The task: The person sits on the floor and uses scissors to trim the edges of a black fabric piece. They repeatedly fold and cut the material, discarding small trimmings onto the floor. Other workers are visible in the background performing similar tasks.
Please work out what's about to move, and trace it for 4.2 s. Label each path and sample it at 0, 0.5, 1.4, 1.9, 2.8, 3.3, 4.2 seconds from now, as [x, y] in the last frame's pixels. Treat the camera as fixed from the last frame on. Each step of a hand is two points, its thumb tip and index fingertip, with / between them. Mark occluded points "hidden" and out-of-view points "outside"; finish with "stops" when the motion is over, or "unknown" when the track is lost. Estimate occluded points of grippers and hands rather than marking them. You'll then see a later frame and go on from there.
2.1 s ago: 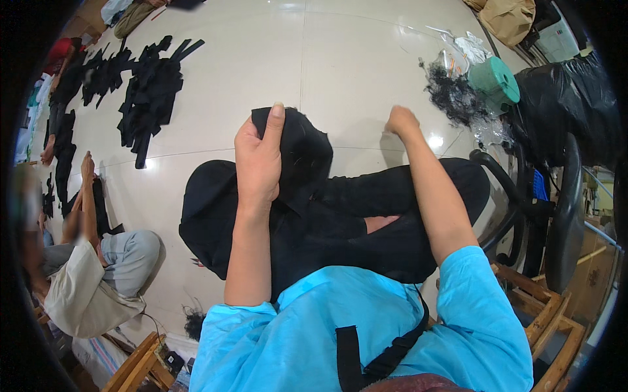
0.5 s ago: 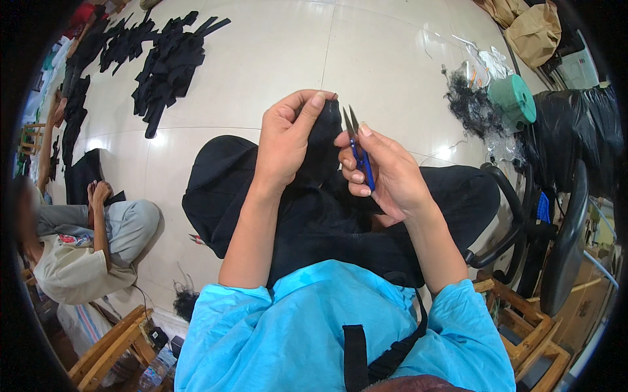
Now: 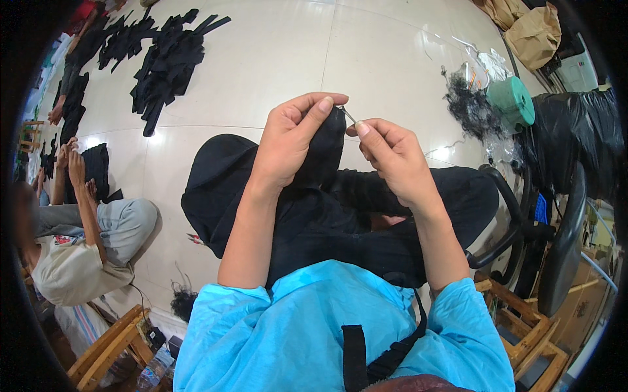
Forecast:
blue-handled thread snips: [355, 123] [354, 120] [364, 121] [383, 108] [361, 141] [362, 141] [394, 107]
left hand: [329, 102]/[344, 103] [332, 104]/[342, 101] [331, 101]/[332, 96] [339, 109]/[341, 118] [334, 104]/[341, 110] [335, 103]/[344, 110] [336, 108]/[343, 117]
right hand: [362, 128]/[349, 139] [361, 126]/[354, 136] [343, 128]/[339, 121] [356, 114]/[355, 117] [375, 116]/[344, 150] [374, 114]/[346, 147] [381, 111]/[359, 106]

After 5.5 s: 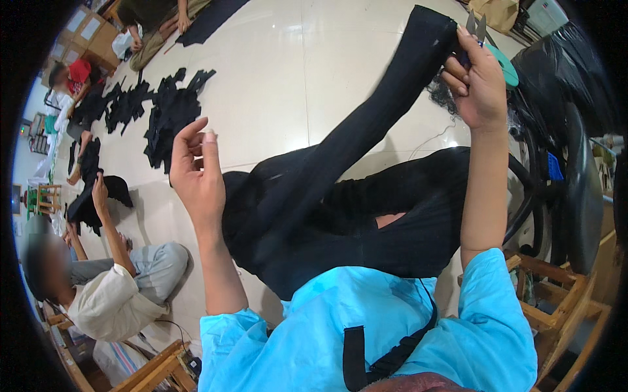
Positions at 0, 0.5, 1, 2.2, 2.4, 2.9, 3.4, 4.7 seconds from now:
black fabric piece: [299, 186] [355, 193] [359, 191] [332, 199] [330, 203] [334, 207] [337, 209] [314, 184]
blue-handled thread snips: [477, 35] [537, 35] [477, 29] [379, 69] [388, 132] [362, 196] [363, 194] [392, 156]
left hand: [211, 134]/[209, 125] [430, 148]/[405, 99] [432, 117]/[419, 92] [345, 163]/[354, 163] [331, 158]/[341, 157] [341, 166]/[339, 158] [344, 171]/[344, 162] [368, 209]/[363, 185]
right hand: [464, 33]/[460, 43] [515, 15]/[517, 28] [456, 22]/[446, 23] [367, 69]/[374, 73] [389, 116]/[370, 134] [371, 176]/[355, 204] [370, 175]/[357, 202] [373, 155]/[373, 162]

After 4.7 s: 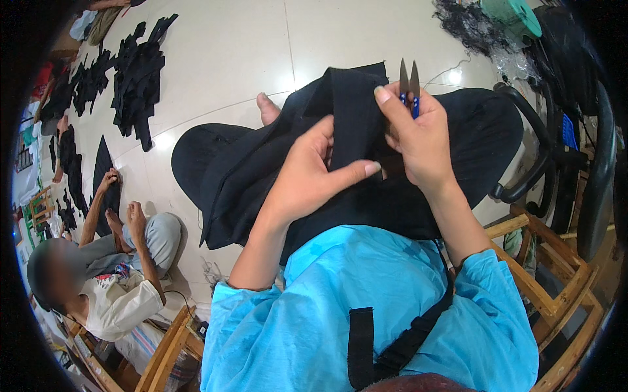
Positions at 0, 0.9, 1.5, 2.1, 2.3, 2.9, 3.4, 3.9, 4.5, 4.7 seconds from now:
black fabric piece: [299, 132] [313, 125] [297, 139] [294, 140] [294, 139] [294, 141] [293, 137] [288, 134] [291, 140] [291, 141]
blue-handled thread snips: [409, 95] [377, 157] [361, 185] [358, 178] [359, 178] [399, 123] [419, 67] [377, 148] [367, 182] [366, 182]
left hand: [375, 166]/[367, 130] [333, 126]/[339, 131] [331, 148]/[338, 147] [335, 156]/[341, 156] [337, 154]/[343, 153] [356, 185]/[338, 176] [341, 184]/[343, 161] [334, 145]/[339, 138] [339, 158]/[322, 177] [342, 158]/[325, 178]
right hand: [382, 91]/[382, 101] [391, 128]/[357, 160] [375, 158]/[343, 191] [367, 157]/[350, 190] [370, 156]/[353, 190] [372, 123]/[386, 140] [385, 55]/[397, 79] [389, 117]/[354, 153] [374, 154]/[354, 187] [371, 155]/[356, 186]

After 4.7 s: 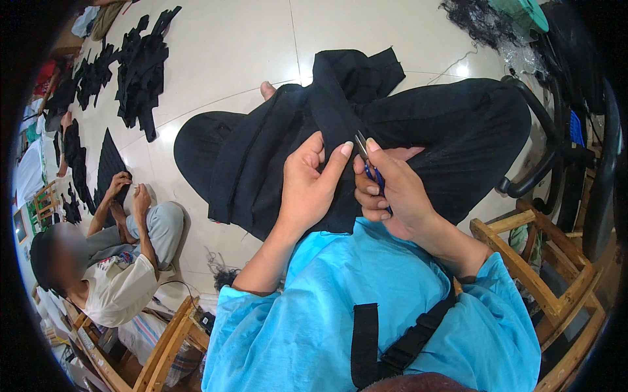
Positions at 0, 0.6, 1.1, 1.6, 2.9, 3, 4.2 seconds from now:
black fabric piece: [294, 127] [292, 124] [294, 126] [301, 132] [307, 130] [307, 130] [311, 134]
blue-handled thread snips: [371, 169] [395, 160] [394, 127] [398, 96] [400, 187] [400, 188] [409, 186]
left hand: [347, 145]/[329, 165] [340, 135]/[347, 125] [360, 173]/[348, 137] [365, 176]/[368, 165] [377, 167]/[371, 120] [377, 168]/[370, 119] [380, 179]/[372, 157]
right hand: [376, 141]/[360, 173] [390, 139]/[371, 158] [367, 126]/[372, 137] [374, 88]/[370, 101] [411, 175]/[388, 200] [409, 174]/[388, 200] [419, 163]/[394, 203]

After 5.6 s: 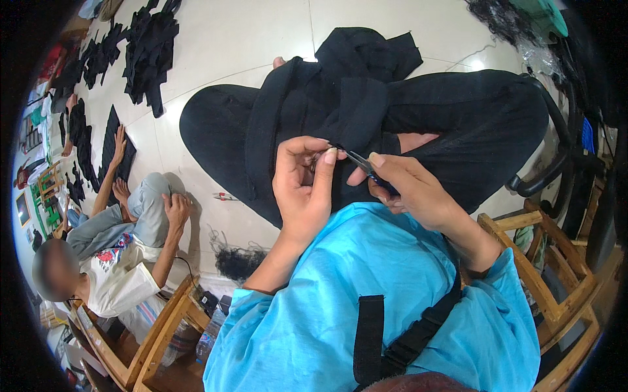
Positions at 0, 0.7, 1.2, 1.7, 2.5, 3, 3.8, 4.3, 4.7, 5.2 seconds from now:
left hand: [333, 155]/[321, 143] [339, 166]/[325, 155] [337, 163]/[338, 156] [331, 163]/[335, 162] [346, 171]/[347, 166] [347, 174]/[349, 169] [337, 169]/[344, 166] [341, 173]/[345, 168] stops
right hand: [377, 153]/[355, 184] [369, 146]/[366, 183] [371, 146]/[365, 182] [369, 149]/[365, 185] [371, 152]/[371, 188] [375, 154]/[370, 187] [376, 154]/[369, 189] [377, 162]/[373, 191] [378, 162]/[376, 193] [381, 163]/[371, 189]

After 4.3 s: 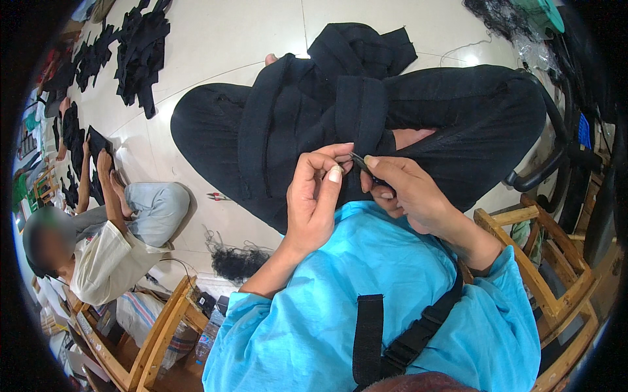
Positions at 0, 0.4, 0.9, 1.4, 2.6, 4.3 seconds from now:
blue-handled thread snips: [372, 173] [372, 173] [374, 176] [375, 174] [377, 175] [403, 147]
left hand: [335, 172]/[339, 166] [339, 173]/[342, 167] [339, 173]/[342, 167] [343, 175]/[346, 171] [345, 177]/[347, 173] [325, 156]/[339, 159]
right hand: [371, 159]/[368, 189] [372, 159]/[370, 191] [376, 161]/[366, 186] [376, 161]/[367, 181] [376, 160]/[369, 181] [371, 154]/[379, 147]

